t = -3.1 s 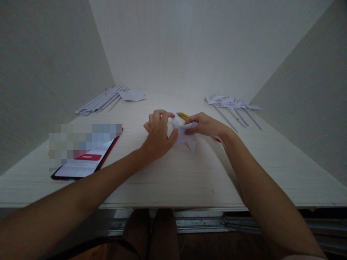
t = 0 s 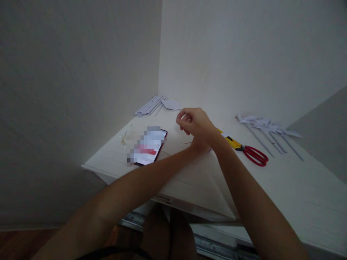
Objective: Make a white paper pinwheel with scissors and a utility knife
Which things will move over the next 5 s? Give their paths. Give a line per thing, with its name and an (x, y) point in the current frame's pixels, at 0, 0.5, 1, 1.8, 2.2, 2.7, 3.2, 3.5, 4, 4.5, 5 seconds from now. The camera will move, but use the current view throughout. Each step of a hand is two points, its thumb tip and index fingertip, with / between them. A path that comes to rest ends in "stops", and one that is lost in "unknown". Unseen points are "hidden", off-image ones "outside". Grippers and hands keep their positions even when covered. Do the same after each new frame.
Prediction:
white paper pinwheel: hidden (218, 144) (216, 140) (215, 138) (215, 138) (213, 138) (213, 137) (213, 137) (218, 139) (218, 140) (219, 143)
short thin wire: (166, 154) (166, 148) (220, 128) hidden hidden hidden hidden hidden hidden hidden hidden
right hand: (180, 123)/(179, 125) (166, 145)/(166, 144) (218, 129)/(221, 129) (223, 145)/(220, 147) (221, 145)/(218, 147) (221, 145)/(219, 146) (222, 144)/(218, 145) (220, 144)/(220, 141) (221, 149)/(217, 144) (221, 151)/(224, 153) (223, 153)/(226, 154)

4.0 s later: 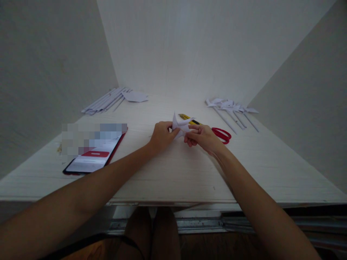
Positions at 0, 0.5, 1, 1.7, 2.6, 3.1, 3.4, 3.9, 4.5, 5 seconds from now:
right hand: (186, 136)/(182, 132) (186, 138)/(187, 139) (187, 139)/(188, 141) (187, 140)/(185, 139) (186, 139)/(184, 139) (185, 138)/(183, 139) (185, 138)/(183, 138) (184, 138)/(183, 138) (184, 138)/(183, 138) (184, 134)/(190, 126)

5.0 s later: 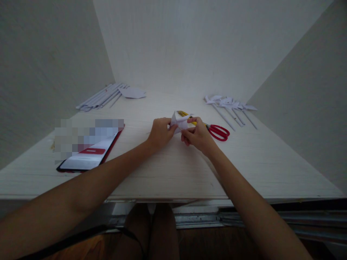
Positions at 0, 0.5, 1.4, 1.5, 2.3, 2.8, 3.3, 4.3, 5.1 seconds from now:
right hand: (182, 131)/(188, 122) (183, 131)/(189, 123) (185, 130)/(184, 123) (185, 130)/(182, 125) (180, 131)/(184, 124) (183, 130)/(183, 128) (180, 133)/(180, 131) stops

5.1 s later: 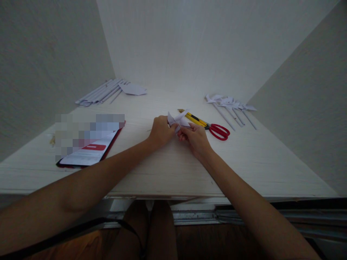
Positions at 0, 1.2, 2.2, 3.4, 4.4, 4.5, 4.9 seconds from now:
white paper pinwheel: (179, 121) (180, 121) (182, 125) (185, 126) stops
left hand: (176, 124)/(173, 128) (178, 124)/(176, 126) (180, 128)/(178, 129) (185, 126)/(182, 130) stops
right hand: (180, 129)/(180, 128) (186, 130)/(184, 125) (186, 124)/(186, 130) (185, 126)/(186, 134) (185, 127)/(186, 130) stops

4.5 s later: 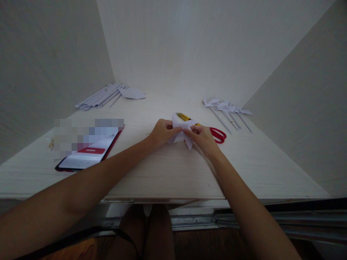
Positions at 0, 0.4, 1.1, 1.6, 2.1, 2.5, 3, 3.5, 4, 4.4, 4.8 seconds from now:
white paper pinwheel: (183, 130) (184, 130) (183, 131) (182, 131) (182, 131) (182, 131) (182, 133) (176, 141) (174, 143) (175, 144) (174, 146)
left hand: (183, 129)/(181, 132) (183, 130)/(182, 132) (184, 132)/(181, 134) (182, 132)/(179, 136) (182, 129)/(178, 134) (183, 130)/(179, 134) (182, 134)/(180, 135) (164, 144)/(175, 148) (165, 148)/(174, 150) (163, 148)/(173, 150) (161, 148)/(173, 148)
right hand: (183, 130)/(184, 134) (183, 130)/(185, 135) (182, 130)/(183, 134) (182, 130)/(181, 133) (183, 131)/(181, 133) (182, 131)/(180, 131) (182, 132)/(179, 133) (175, 139)/(182, 143) (173, 142)/(182, 144) (180, 128)/(183, 130) (186, 123)/(192, 123)

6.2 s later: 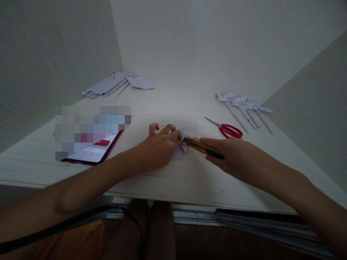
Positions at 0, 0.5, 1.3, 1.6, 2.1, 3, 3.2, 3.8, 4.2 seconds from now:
yellow utility knife: (203, 147) (205, 147) (205, 148) (204, 148) (207, 144) (203, 146) (203, 146) (200, 145) (196, 145)
right hand: (207, 155)/(196, 148) (212, 152)/(195, 144) (213, 152)/(195, 144) (212, 153)/(196, 145) (211, 151)/(203, 145) (211, 152)/(200, 146) stops

